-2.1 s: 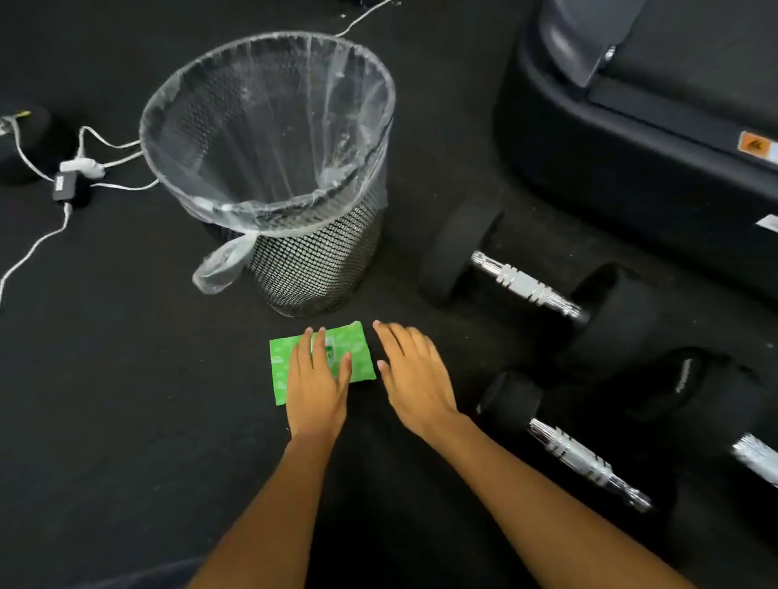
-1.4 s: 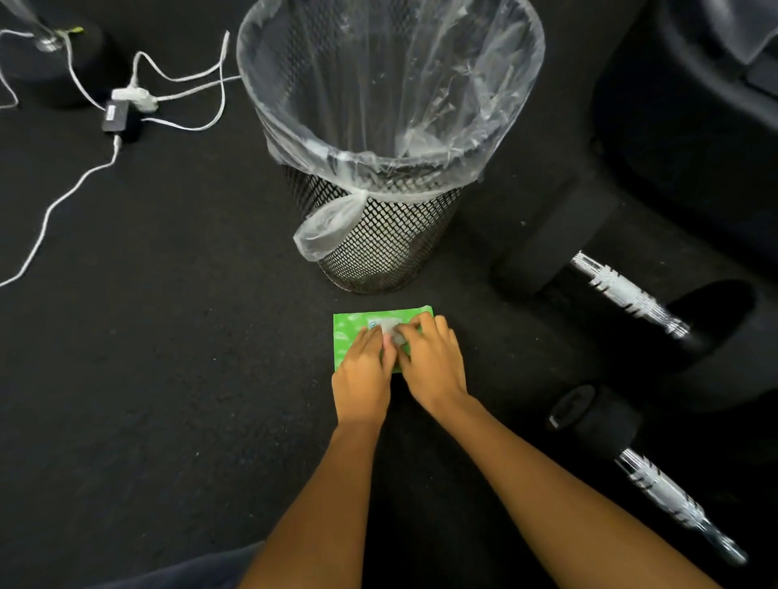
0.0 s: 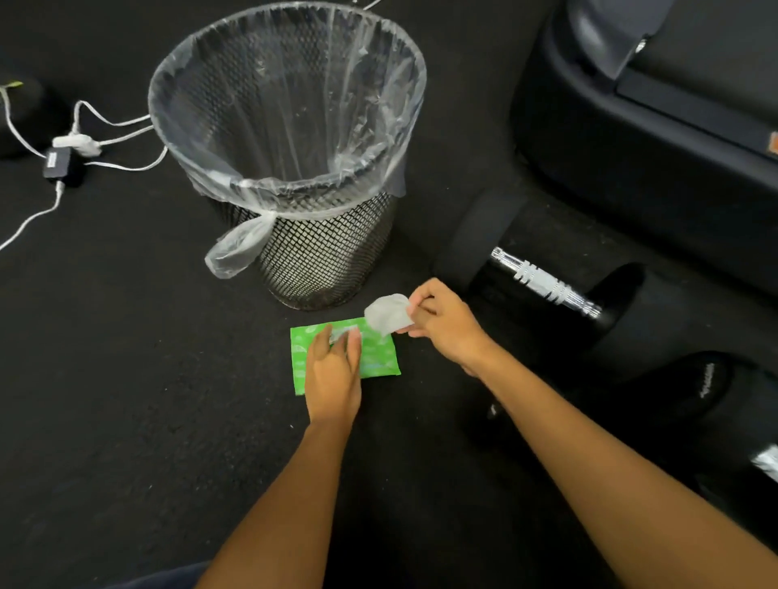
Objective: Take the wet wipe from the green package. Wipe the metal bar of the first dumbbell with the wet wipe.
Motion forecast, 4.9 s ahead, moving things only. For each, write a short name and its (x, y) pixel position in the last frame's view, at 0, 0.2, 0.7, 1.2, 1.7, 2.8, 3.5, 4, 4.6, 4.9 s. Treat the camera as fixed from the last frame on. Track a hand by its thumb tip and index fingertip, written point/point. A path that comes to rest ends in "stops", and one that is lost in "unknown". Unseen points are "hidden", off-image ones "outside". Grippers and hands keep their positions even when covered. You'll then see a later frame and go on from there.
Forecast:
white wet wipe: (388, 315) (437, 294) (535, 234) (532, 254) (503, 260) (495, 260) (507, 263) (522, 267) (508, 261) (517, 268)
left hand: (351, 333)/(342, 327) (397, 254)/(407, 248) (538, 237)/(535, 227) (524, 181)/(532, 173) (509, 198)/(514, 187) stops
right hand: (411, 305)/(410, 306) (459, 275)/(455, 272) (558, 219)/(568, 204) (561, 254)/(545, 227) (505, 254)/(516, 240) (504, 284)/(509, 262) (511, 253)/(514, 251) (528, 261)/(520, 260) (517, 249)/(514, 261) (513, 267)/(520, 253)

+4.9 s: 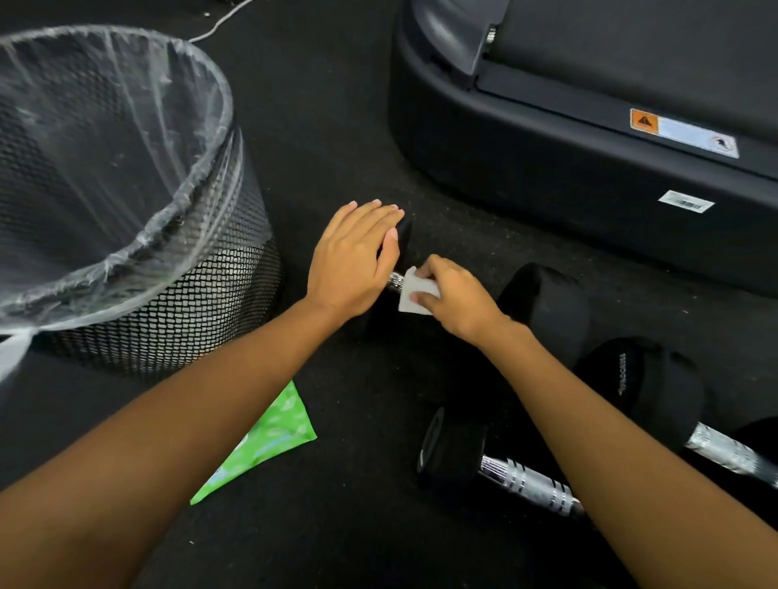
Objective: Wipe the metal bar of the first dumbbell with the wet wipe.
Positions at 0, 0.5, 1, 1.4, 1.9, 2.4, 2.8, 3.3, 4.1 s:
white wet wipe: (417, 291) (411, 292) (412, 283) (424, 293) (420, 287) (403, 287) (429, 296) (414, 292) (397, 279)
right hand: (412, 293)/(417, 274) (422, 311)/(419, 283) (418, 272)/(420, 279) (426, 286)/(420, 269) (425, 277)/(425, 281) (406, 289)/(410, 261) (436, 304)/(437, 280) (427, 298)/(415, 262) (403, 271)/(404, 274)

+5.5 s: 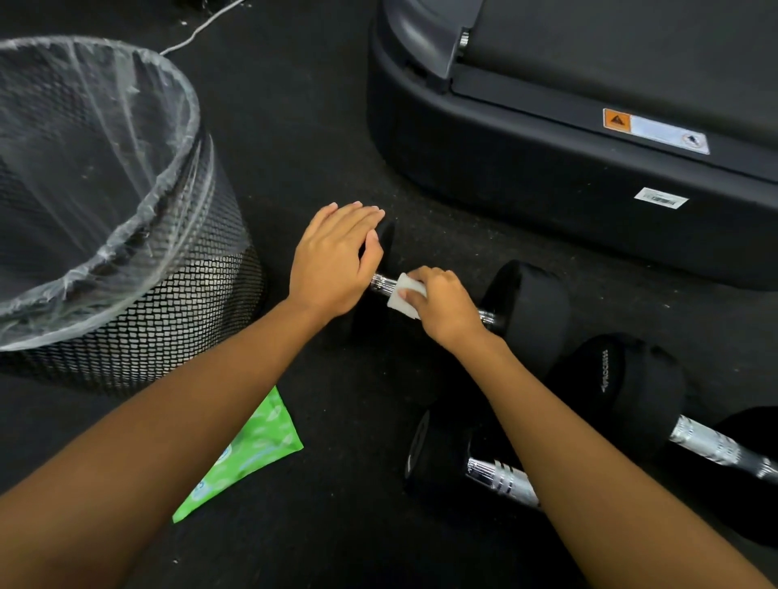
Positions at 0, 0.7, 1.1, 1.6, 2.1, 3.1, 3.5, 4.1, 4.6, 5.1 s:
white wet wipe: (406, 295) (379, 286) (380, 285) (379, 289) (384, 289) (399, 292) (382, 287) (409, 296) (399, 289) (409, 291)
right hand: (402, 286)/(408, 274) (383, 272)/(384, 284) (383, 269)/(387, 283) (385, 299)/(388, 269) (390, 282)/(391, 273) (397, 284)/(396, 267) (385, 284)/(386, 274) (412, 317)/(414, 281) (408, 274)/(412, 283) (414, 273)/(419, 287)

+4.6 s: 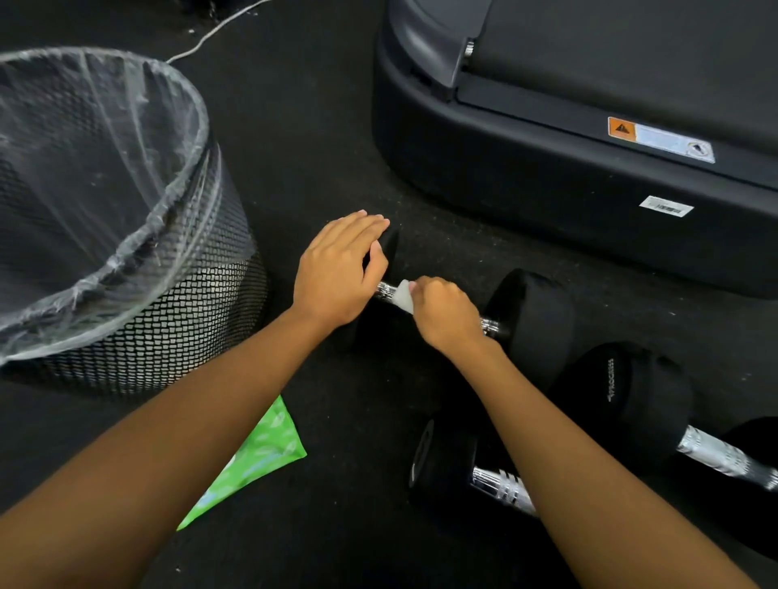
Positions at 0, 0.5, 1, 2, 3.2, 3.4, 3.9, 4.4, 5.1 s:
white wet wipe: (404, 296) (413, 299) (405, 301) (410, 303) (399, 294) (386, 290) (388, 299) (415, 308) (431, 314)
left hand: (375, 240)/(380, 218) (375, 241)/(380, 218) (375, 241)/(380, 218) (376, 239)/(381, 218) (375, 240)/(381, 219) (377, 237)/(381, 217) (376, 239)/(381, 218) (378, 237)/(380, 216) (400, 292)/(413, 268)
right hand: (413, 282)/(416, 290) (419, 281)/(424, 294) (404, 284)/(405, 279) (417, 327)/(417, 298) (404, 276)/(409, 298) (387, 277)/(390, 286) (398, 310)/(394, 277) (403, 303)/(411, 283) (444, 309)/(441, 275)

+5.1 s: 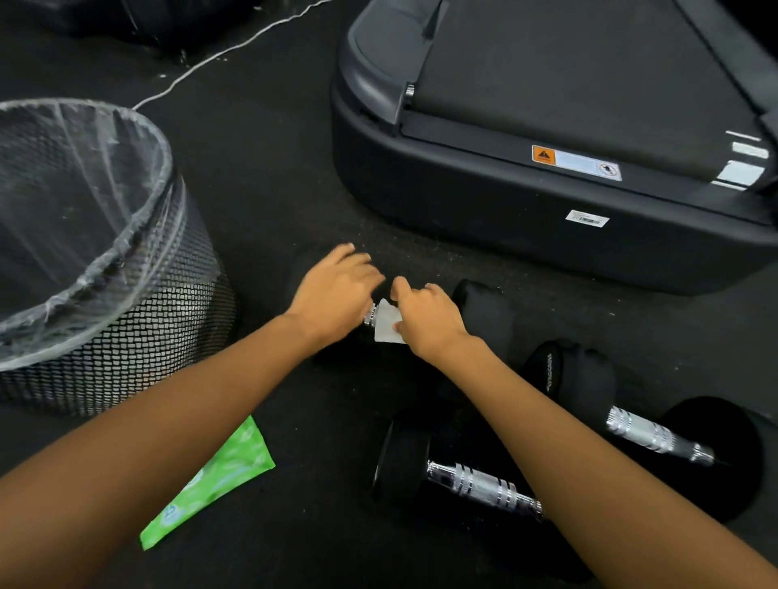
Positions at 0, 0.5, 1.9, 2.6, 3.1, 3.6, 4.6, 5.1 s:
white wet wipe: (388, 323) (406, 329) (435, 334) (425, 325) (439, 337) (434, 336) (422, 329) (428, 329)
left hand: (359, 304)/(369, 282) (406, 314)/(410, 293) (437, 312)/(428, 320) (426, 307)/(414, 318) (427, 346)/(437, 322) (423, 345)/(429, 327) (428, 312)/(422, 317) (434, 308)/(419, 323)
right hand: (400, 317)/(396, 286) (460, 283)/(459, 275) (477, 286)/(472, 278) stops

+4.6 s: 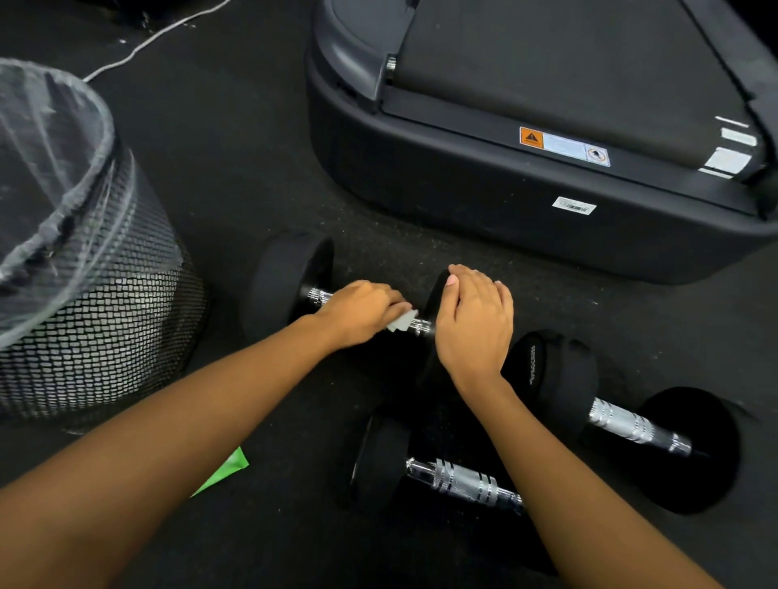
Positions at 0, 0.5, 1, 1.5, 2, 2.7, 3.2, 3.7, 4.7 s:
white wet wipe: (402, 321) (409, 320) (406, 317) (419, 331) (404, 326) (413, 322) (409, 317) (417, 330) (421, 325)
left hand: (408, 303)/(403, 307) (415, 299)/(399, 313) (408, 299)/(393, 319) (418, 332)/(420, 307) (401, 330)/(406, 309) (413, 303)/(402, 317) (410, 298)/(396, 319) (420, 330)/(420, 310) (422, 300)/(404, 318)

